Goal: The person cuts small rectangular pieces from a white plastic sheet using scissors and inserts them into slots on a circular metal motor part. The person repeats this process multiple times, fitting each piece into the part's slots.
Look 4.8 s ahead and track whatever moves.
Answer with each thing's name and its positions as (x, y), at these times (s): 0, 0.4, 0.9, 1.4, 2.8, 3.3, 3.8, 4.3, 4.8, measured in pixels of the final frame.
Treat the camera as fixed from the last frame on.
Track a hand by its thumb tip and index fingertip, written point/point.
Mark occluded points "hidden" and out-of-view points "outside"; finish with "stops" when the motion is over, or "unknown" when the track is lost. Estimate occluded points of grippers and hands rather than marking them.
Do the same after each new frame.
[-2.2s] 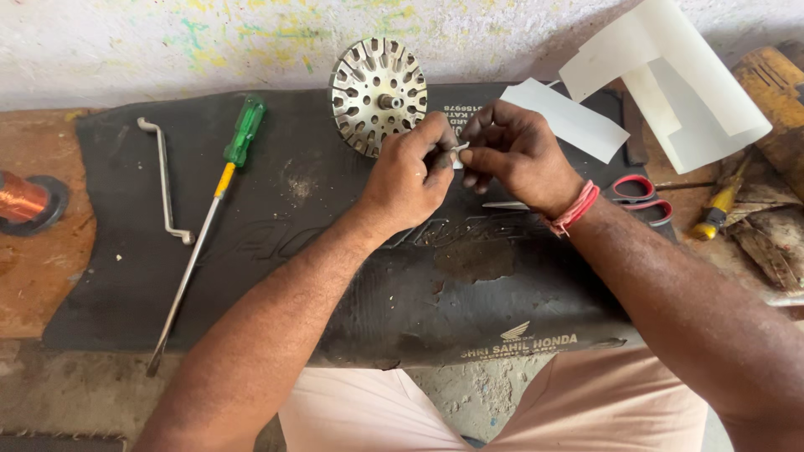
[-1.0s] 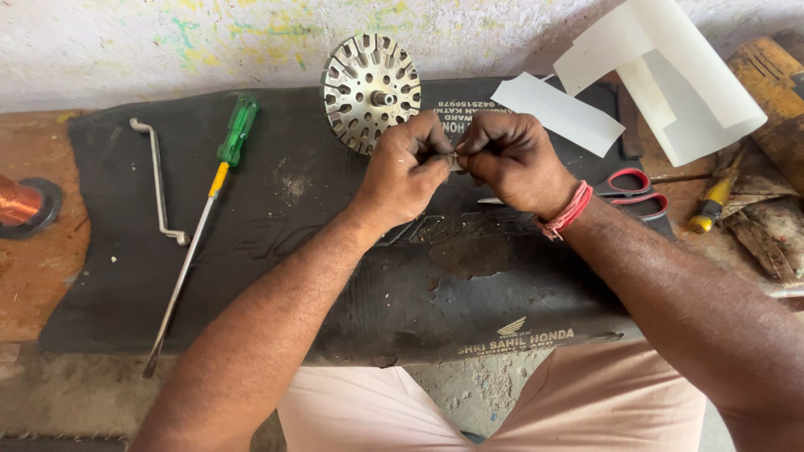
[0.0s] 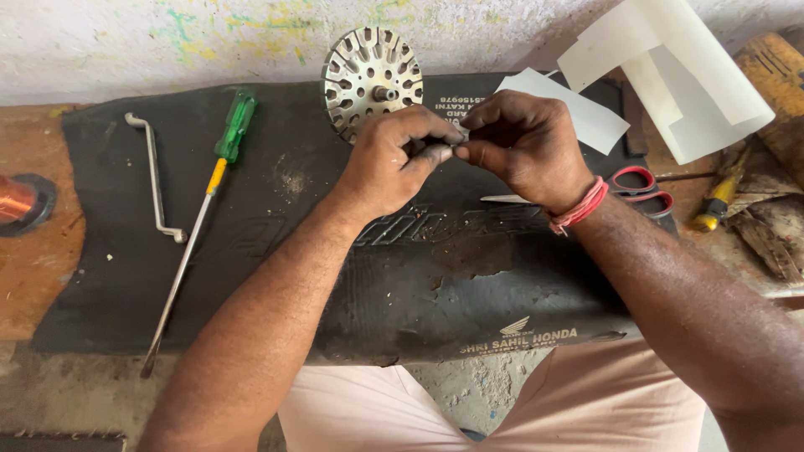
round slotted metal motor stator: (373, 87) (373, 87) (373, 87) (397, 88) (405, 84) stops
small folded white plastic piece: (460, 136) (459, 141) (465, 125) (417, 98) (402, 98) (411, 90) stops
left hand: (451, 152)/(456, 139) (450, 146)/(449, 144) (333, 61)/(322, 46) (379, 73)/(371, 67) (394, 96)/(394, 96) (396, 97)/(393, 95) (395, 96)/(395, 93) stops
right hand: (462, 152)/(467, 131) (463, 154)/(466, 135) (470, 138)/(472, 120) (418, 112)/(425, 92) (410, 109)/(405, 90) (412, 103)/(414, 78) (402, 110)/(419, 91) (420, 105)/(426, 90) (417, 105)/(425, 93)

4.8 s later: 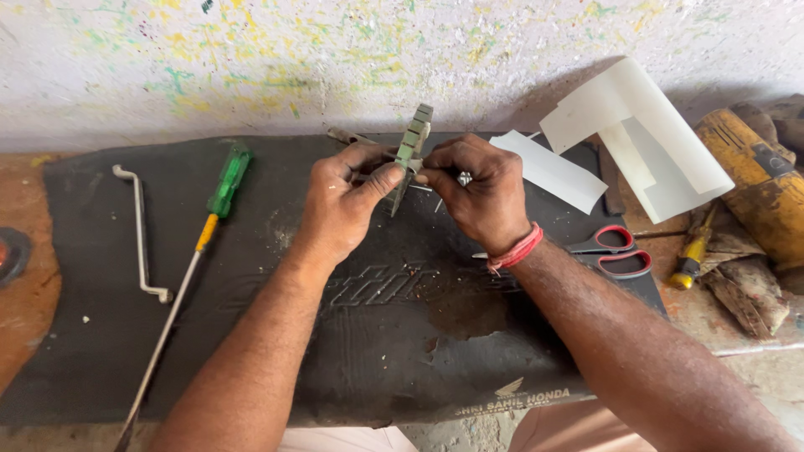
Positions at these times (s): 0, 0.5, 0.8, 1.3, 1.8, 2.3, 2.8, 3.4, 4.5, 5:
round slotted metal motor stator: (410, 154) (413, 159) (413, 159) (412, 164) (411, 163) (414, 164) (415, 160) (402, 154) (393, 153) (394, 151)
left hand: (400, 171)/(401, 158) (403, 176)/(406, 163) (403, 174)/(393, 143) (403, 174)/(400, 158) (400, 171)/(397, 155) (402, 169)/(403, 158) (402, 168)/(399, 158) (416, 179)/(391, 154) (406, 159)/(380, 161) (398, 154)/(378, 161)
right hand: (420, 175)/(429, 165) (419, 174)/(427, 164) (426, 166)/(442, 136) (414, 179)/(422, 119) (417, 175)/(421, 117) (420, 166)/(424, 119) (415, 169)/(428, 113) (418, 180)/(413, 101) (418, 186)/(404, 105) (412, 184)/(401, 109)

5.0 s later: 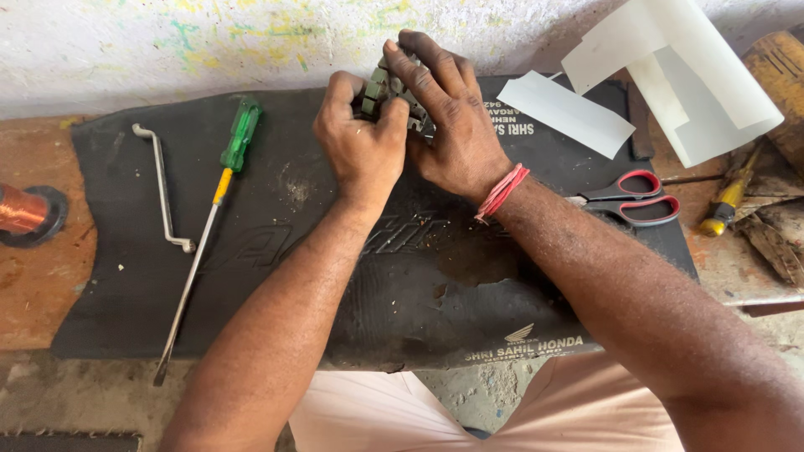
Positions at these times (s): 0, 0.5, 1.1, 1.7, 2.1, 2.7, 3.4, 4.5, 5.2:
round slotted metal motor stator: (387, 93) (385, 94) (404, 88) (402, 85) (401, 88) (394, 95) (394, 94) (377, 107) (370, 102)
flat white plastic strip: (567, 114) (567, 114) (567, 114) (567, 114) (567, 114) (567, 114) (567, 114) (517, 94) (498, 108)
left hand: (392, 96)/(371, 104) (394, 90)/(371, 101) (411, 107)/(383, 81) (403, 106)/(378, 82) (403, 112)/(382, 89) (395, 106)/(361, 81) (391, 109)/(372, 97) (341, 69)/(318, 42) (459, 141)/(455, 118)
right hand: (407, 128)/(387, 43) (410, 128)/(389, 46) (426, 125)/(419, 25) (427, 133)/(408, 83) (438, 126)/(409, 89) (423, 143)/(406, 89) (418, 110)/(418, 95) (526, 117)/(528, 96) (502, 61)/(515, 37)

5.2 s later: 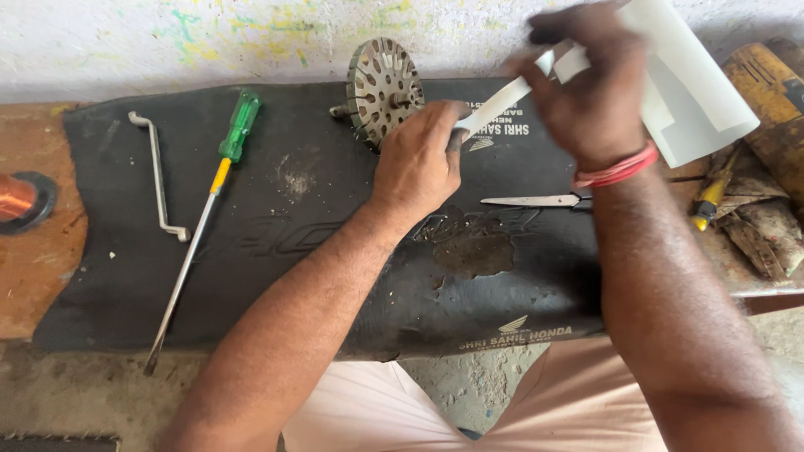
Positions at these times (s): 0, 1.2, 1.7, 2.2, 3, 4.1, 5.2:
flat white plastic strip: (509, 97) (468, 62) (447, 56) (457, 45) (474, 28) (476, 32) (477, 36)
scissors with red and grey handles: (578, 201) (600, 190) (624, 115) (529, 89) (499, 121) stops
left hand: (465, 134)/(463, 111) (462, 126)/(459, 105) (456, 114)/(444, 91) unknown
right hand: (512, 52)/(525, 29) (632, 200)/(623, 172) (640, 153)/(648, 147) (528, 135)/(514, 97) (496, 179)/(493, 136) stops

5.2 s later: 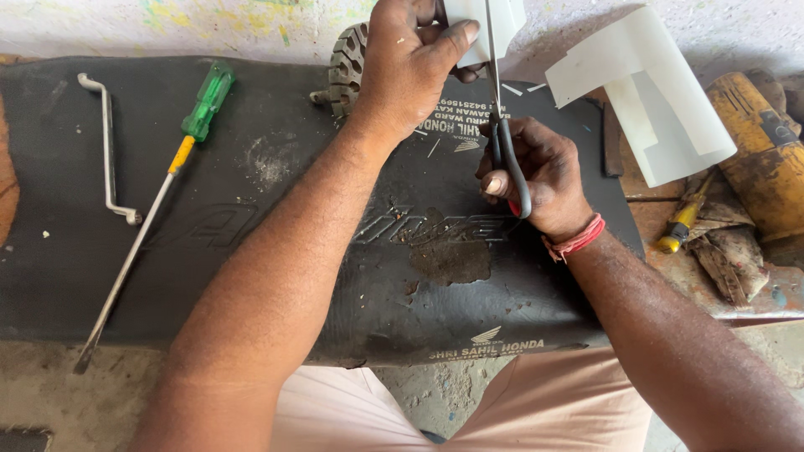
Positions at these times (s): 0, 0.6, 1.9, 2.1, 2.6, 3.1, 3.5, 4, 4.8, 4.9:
flat white plastic strip: (486, 23) (484, 20) (482, 37) (488, 39) (495, 46) (485, 50) (485, 50) (501, 59) (495, 48) (495, 52)
scissors with red and grey handles: (499, 122) (501, 120) (495, 125) (499, 121) (503, 125) (499, 130) (499, 129) (515, 123) stops
left hand: (472, 27)/(471, 7) (471, 26)/(470, 5) (459, 12)/(451, 0) (461, 15)/outside (480, 36)/(469, 2) (460, 13)/(454, 6) (460, 12)/(452, 9) (493, 39)/outside (487, 29)/outside (488, 35)/outside
right hand: (485, 184)/(484, 132) (480, 182)/(486, 138) (476, 188)/(489, 133) (482, 186)/(511, 116) (488, 188)/(505, 92) (492, 197)/(500, 100) (481, 192)/(497, 105) (495, 182)/(513, 89) (492, 183)/(508, 90) (491, 178)/(506, 89)

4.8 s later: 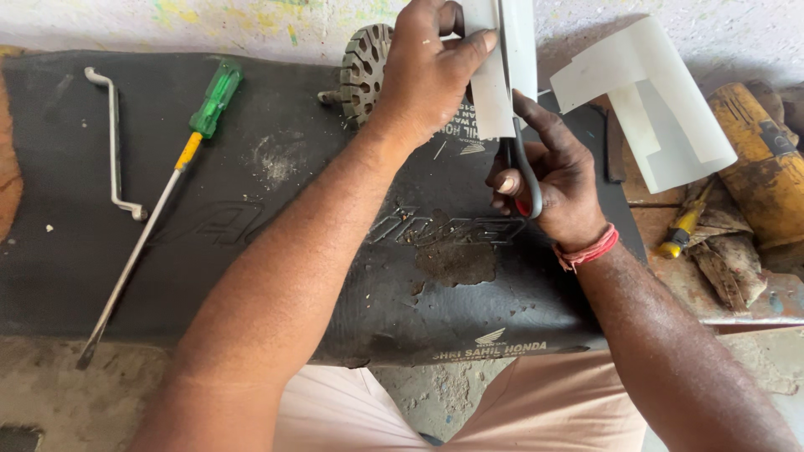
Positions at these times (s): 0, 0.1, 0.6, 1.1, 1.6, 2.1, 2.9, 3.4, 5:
flat white plastic strip: (500, 55) (501, 58) (478, 70) (495, 76) (493, 79) (489, 89) (490, 100) (259, 115) hidden
scissors with red and grey handles: (515, 128) (516, 130) (502, 127) (520, 124) (517, 121) (514, 127) (516, 128) (530, 113) (525, 127)
left hand: (493, 37)/(481, 4) (494, 42)/outside (462, 12)/(457, 4) (491, 40)/(484, 6) (493, 42)/outside (482, 29)/(480, 29) (494, 37)/(490, 26) (302, 15)/outside unknown
right hand: (497, 185)/(512, 96) (496, 180)/(511, 94) (493, 190)/(498, 111) (508, 175)/(510, 96) (495, 181)/(510, 100) (505, 188)/(507, 120) (506, 187)/(506, 124) (510, 165)/(520, 105) (521, 184)/(508, 116)

